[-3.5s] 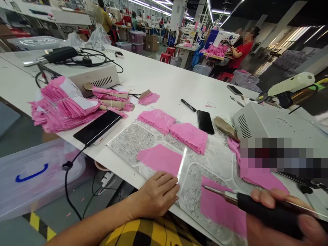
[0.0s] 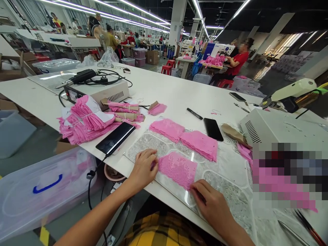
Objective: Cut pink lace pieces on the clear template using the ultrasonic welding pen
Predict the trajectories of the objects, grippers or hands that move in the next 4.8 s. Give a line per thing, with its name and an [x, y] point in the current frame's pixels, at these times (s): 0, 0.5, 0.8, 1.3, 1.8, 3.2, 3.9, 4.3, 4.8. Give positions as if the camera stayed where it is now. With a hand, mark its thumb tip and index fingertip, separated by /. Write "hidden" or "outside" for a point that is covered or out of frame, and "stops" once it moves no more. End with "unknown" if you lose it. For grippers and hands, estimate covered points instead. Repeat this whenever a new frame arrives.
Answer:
pink lace piece with backing: [177, 169] [177, 167] [176, 136] [169, 125] hidden hidden hidden hidden hidden
sheer pink lace piece: hidden hidden hidden hidden [201, 137] [216, 130] [178, 163] [176, 164] [185, 172]
left hand: [155, 163]/[157, 165] [155, 161]/[157, 165] [163, 121]/[163, 124] [158, 123]/[159, 123] [187, 137]/[189, 133] [199, 124]/[198, 121] [153, 152]/[163, 155] [158, 163]/[167, 167] [191, 144]/[194, 145]
right hand: [194, 188]/[190, 191] [193, 181]/[194, 189] [194, 131]/[197, 139] [191, 133]/[189, 135] [206, 147]/[205, 151] [229, 133]/[226, 134] [193, 144]/[189, 143] [187, 137]/[187, 143] [197, 127]/[195, 129]

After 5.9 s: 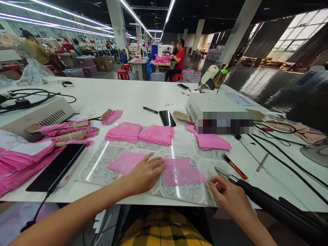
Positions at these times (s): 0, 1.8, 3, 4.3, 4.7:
sheer pink lace piece: [126, 163] [126, 163] [145, 170] [145, 163] [145, 163]
sheer pink lace piece: [182, 172] [189, 178] [193, 171] [191, 182] [191, 182]
plain pink fabric piece: hidden hidden hidden [214, 139] [206, 142]
right hand: [207, 182]/[210, 188] [159, 181]/[154, 176] [176, 177]/[167, 174] [214, 171]/[209, 164] [211, 162]/[210, 153]

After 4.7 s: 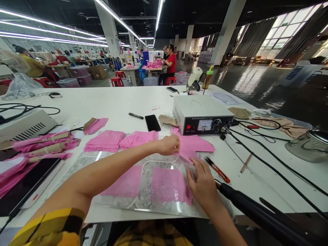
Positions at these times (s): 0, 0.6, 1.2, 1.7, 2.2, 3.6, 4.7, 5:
plain pink fabric piece: [187, 148] [167, 174] [168, 176] [166, 175] [172, 184] [167, 179] [161, 192] [161, 192]
plain pink fabric piece: hidden hidden hidden hidden hidden hidden [145, 186] [150, 179]
left hand: [177, 151]/[176, 153] [158, 178]/[155, 182] [156, 182]/[151, 188] [156, 182]/[153, 188] [160, 190]/[156, 195] [161, 189]/[156, 193] [149, 167]/[147, 179] [149, 168]/[142, 176]
right hand: [189, 169]/[188, 159] [184, 181]/[181, 181] [197, 190]/[192, 182] [181, 181]/[177, 182] [188, 197]/[181, 194] [171, 191]/[169, 194] [143, 183]/[136, 178] [150, 190]/[155, 181]

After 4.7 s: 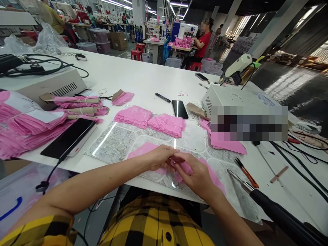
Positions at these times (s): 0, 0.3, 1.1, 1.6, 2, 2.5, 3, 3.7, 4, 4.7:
plain pink fabric piece: [211, 175] [211, 175] [211, 175] [211, 175] [211, 175] [211, 175] [211, 175] [198, 168] [203, 169] [202, 170]
plain pink fabric piece: [180, 166] [182, 161] [150, 159] [152, 159] [152, 159] [151, 159] [152, 158] [147, 153] stops
left hand: [187, 150]/[179, 160] [182, 150]/[175, 156] [138, 154]/[141, 151] [137, 153]/[142, 148] [136, 152]/[142, 147] [132, 152]/[142, 147] [127, 159]/[143, 158] [180, 181]/[190, 174] [185, 182]/[198, 174] [185, 181]/[199, 175]
right hand: [178, 163]/[173, 156] [181, 170]/[186, 164] [166, 167]/[158, 166] [167, 152]/[166, 153] [166, 151]/[166, 155] [168, 150]/[168, 155] [167, 157]/[165, 157] [223, 178]/[218, 175] [229, 185]/[224, 180] [223, 175]/[220, 177]

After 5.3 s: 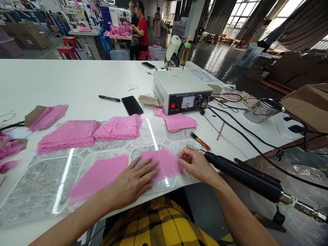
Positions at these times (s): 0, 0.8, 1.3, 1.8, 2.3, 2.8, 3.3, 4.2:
black ultrasonic welding pen: [242, 173] [242, 173] [242, 173] [245, 174] [246, 172] [253, 175] [252, 175] [251, 174]
left hand: [151, 184]/[162, 170] [151, 185]/[160, 171] [170, 186]/[177, 169] [177, 189]/[183, 170] [180, 189]/[185, 170] stops
right hand: [178, 159]/[180, 161] [196, 173]/[187, 169] [208, 177]/[206, 175] [226, 171]/[236, 157] [230, 166]/[237, 155] [266, 172]/[248, 159] [257, 173]/[243, 163] [253, 173]/[241, 165]

